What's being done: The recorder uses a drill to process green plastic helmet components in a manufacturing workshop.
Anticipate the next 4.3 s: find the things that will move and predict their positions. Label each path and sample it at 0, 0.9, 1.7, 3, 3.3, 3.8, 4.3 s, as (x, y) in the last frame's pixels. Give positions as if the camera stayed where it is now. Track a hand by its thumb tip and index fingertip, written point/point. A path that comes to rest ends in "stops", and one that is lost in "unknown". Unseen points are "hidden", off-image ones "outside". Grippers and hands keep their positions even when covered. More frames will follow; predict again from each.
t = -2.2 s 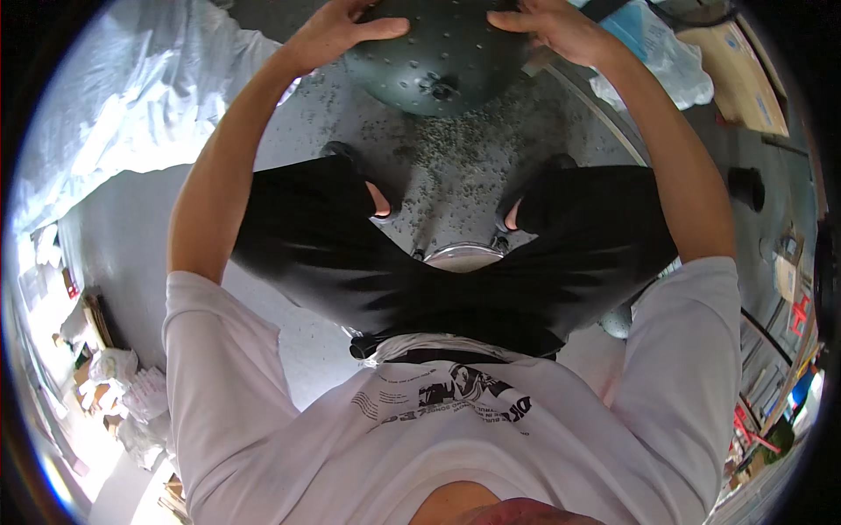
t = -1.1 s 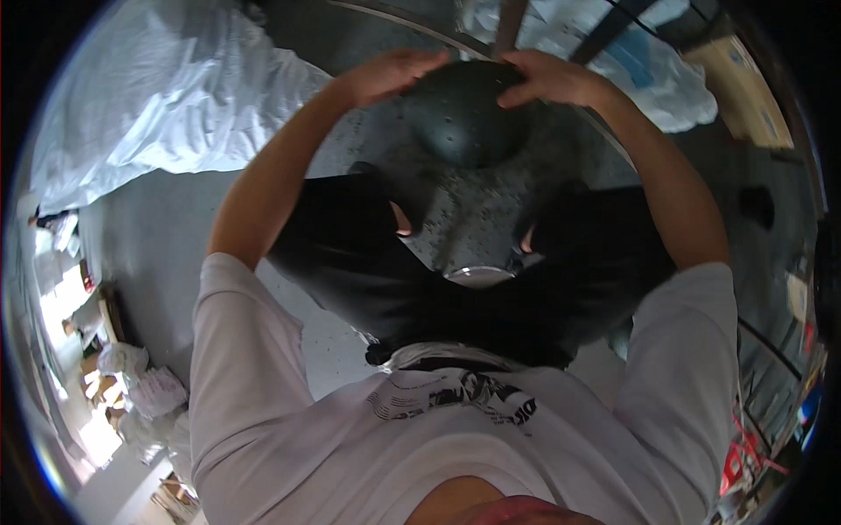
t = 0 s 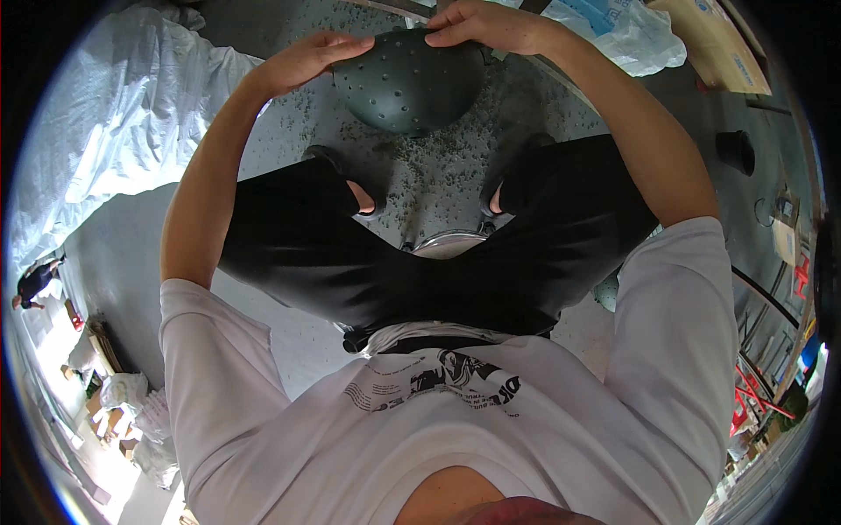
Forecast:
dark green perforated plastic dome: (409, 80) (419, 83) (400, 38) stops
left hand: (369, 41)/(365, 43) (389, 75)/(384, 57) (373, 36)/(359, 6) (375, 10)/outside (372, 12)/outside (370, 11)/(360, 0) (369, 30)/(362, 8)
right hand: (425, 43)/(432, 47) (405, 43)/(401, 50) (427, 24)/(439, 4) outside/(429, 2) (426, 1)/(430, 4) outside (432, 19)/(442, 7)

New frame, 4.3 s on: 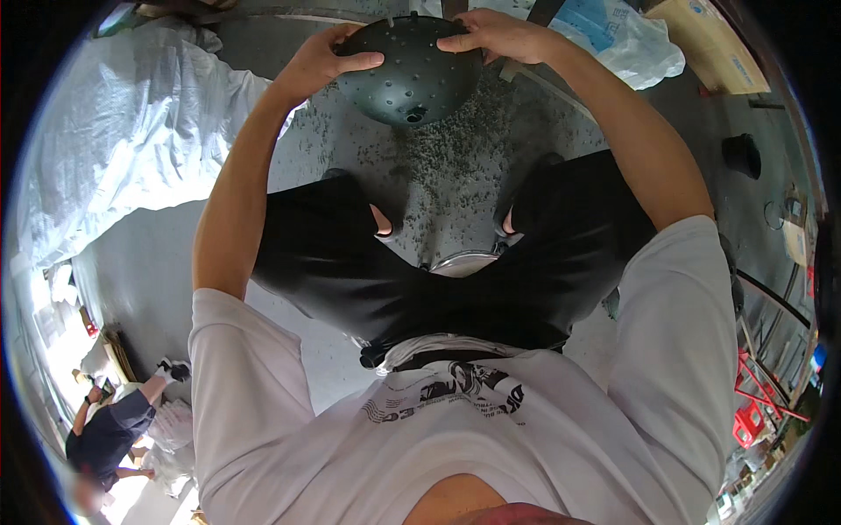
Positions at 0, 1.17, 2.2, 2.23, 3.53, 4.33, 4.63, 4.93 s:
dark green perforated plastic dome: (409, 70) (418, 95) (409, 89) (409, 90) (412, 87) (406, 80) (398, 76) (400, 73)
left hand: (380, 59)/(372, 37) (359, 65)/(359, 60) (369, 77)/(373, 64) (367, 77)/(372, 65) (349, 87)/(367, 63) (369, 70)/(363, 29) (365, 90)/(357, 30) (368, 87)/(359, 25)
right hand: (437, 48)/(447, 34) (431, 53)/(430, 62) (442, 67)/(438, 52) (444, 64)/(439, 55) (451, 44)/(451, 45) (426, 55)/(434, 13) (427, 77)/(425, 13) (427, 69)/(424, 10)

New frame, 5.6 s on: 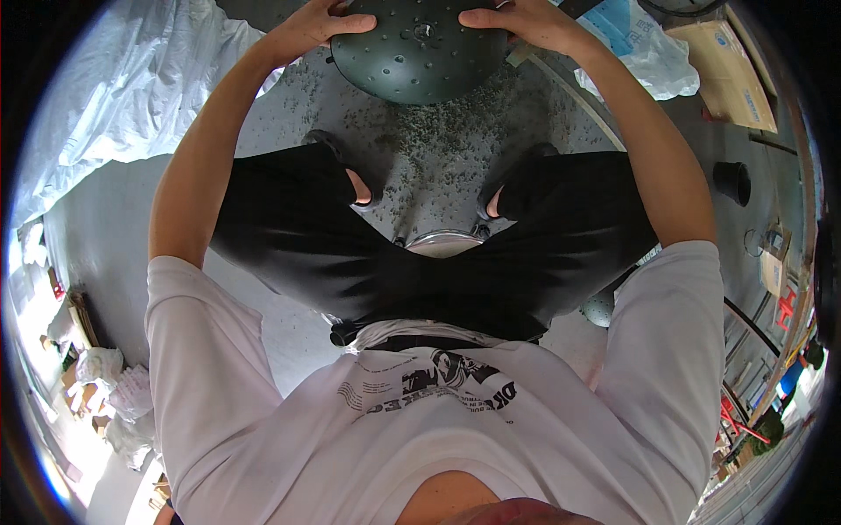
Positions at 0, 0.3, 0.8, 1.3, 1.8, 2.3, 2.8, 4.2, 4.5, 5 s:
dark green perforated plastic dome: (418, 42) (417, 40) (416, 40) (417, 37) (417, 40) (417, 43) (426, 55) (416, 85) stops
left hand: (381, 19)/outside (379, 17)/outside (379, 16)/outside (378, 16)/outside (375, 12)/outside (375, 8)/outside (382, 38)/(383, 9) (418, 43)/(395, 33) (416, 44)/(393, 34) (410, 45)/(391, 31)
right hand: (455, 18)/outside (454, 14)/outside (454, 14)/outside (455, 15)/outside (455, 12)/outside (454, 5)/outside (450, 35)/(453, 3) (433, 65)/(444, 58) (432, 67)/(443, 58) (452, 40)/(461, 39)

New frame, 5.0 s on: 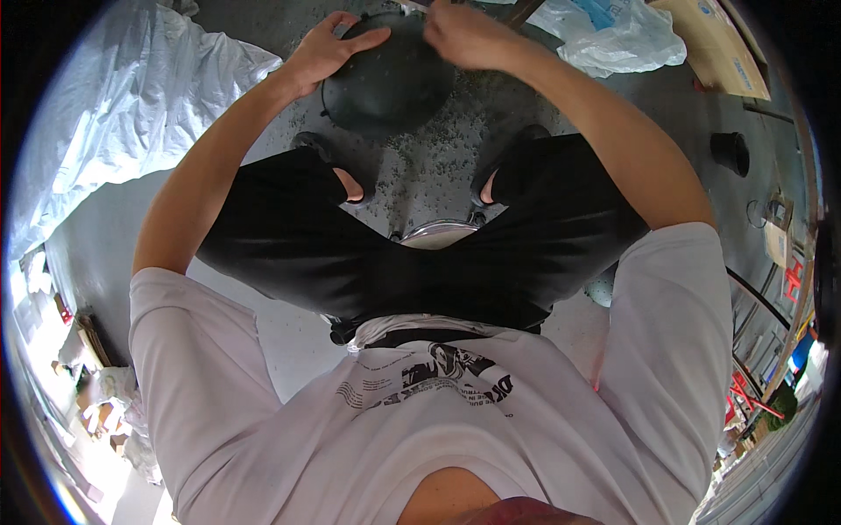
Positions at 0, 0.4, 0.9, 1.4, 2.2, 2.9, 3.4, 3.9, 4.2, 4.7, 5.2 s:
dark green perforated plastic dome: (388, 75) (378, 80) (377, 80) (382, 101) (401, 88) (375, 80) (402, 48) (406, 36) (403, 30) (397, 26) (395, 28)
left hand: (382, 38)/(363, 27) (369, 43)/(350, 37) (390, 40)/(353, 28) (384, 52)/(372, 56) (363, 84)/(376, 72) (329, 79)/(344, 64) (359, 52)/(336, 29) (356, 38)/(332, 20) (349, 38)/(328, 23) (348, 39)/(321, 19) (366, 42)/(324, 13)
right hand: (424, 29)/(433, 27) (426, 51)/(431, 44) (420, 64)/(431, 55) (423, 70)/(436, 67) (495, 70)/(496, 55) (443, 43)/(424, 52) (448, 32)/(471, 13) (442, 20)/outside (428, 11)/outside (411, 33)/outside (411, 23)/outside

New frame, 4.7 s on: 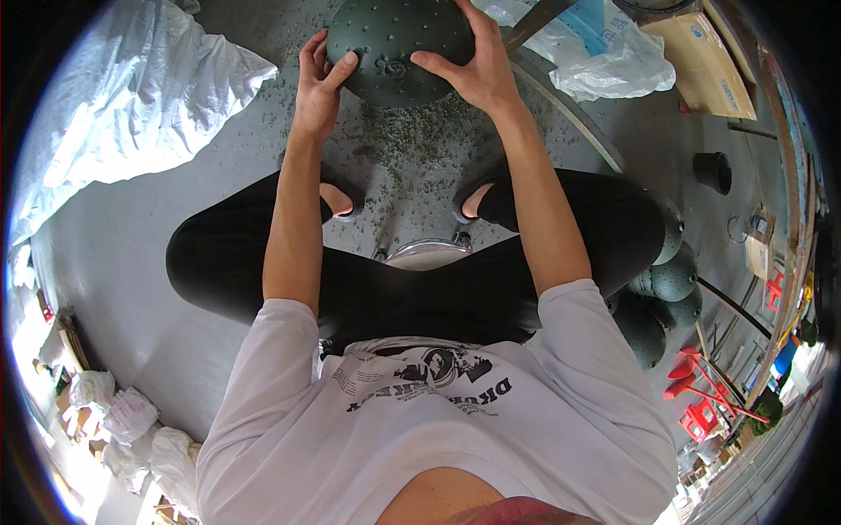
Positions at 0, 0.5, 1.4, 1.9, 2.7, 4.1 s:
dark green perforated plastic dome: (401, 45) (399, 47) (390, 55) (392, 57) (390, 58) (401, 53)
left hand: (352, 54)/(325, 31) (370, 59)/(329, 25) (363, 36)/(322, 24) (356, 25)/(323, 22) unknown
right hand: (415, 54)/outside (416, 44)/outside (423, 20)/(456, 6) (427, 12)/(456, 6) (426, 10)/(458, 5) (435, 2)/outside

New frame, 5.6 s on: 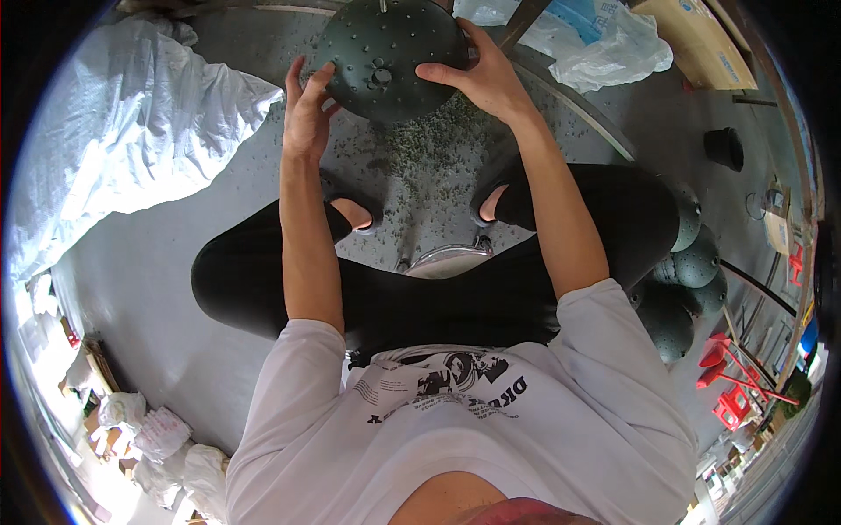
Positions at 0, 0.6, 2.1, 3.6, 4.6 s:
dark green perforated plastic dome: (392, 58) (407, 75) (395, 73) (405, 98) (391, 105)
left hand: (327, 67)/(327, 63) (376, 79)/(337, 49) (356, 56)/(324, 49) (359, 62)/(340, 70) (377, 72)/(344, 75)
right hand: (418, 76)/(455, 21) (424, 62)/(457, 21) (423, 36)/(450, 15) (419, 87)/(431, 35) (410, 89)/(429, 67)

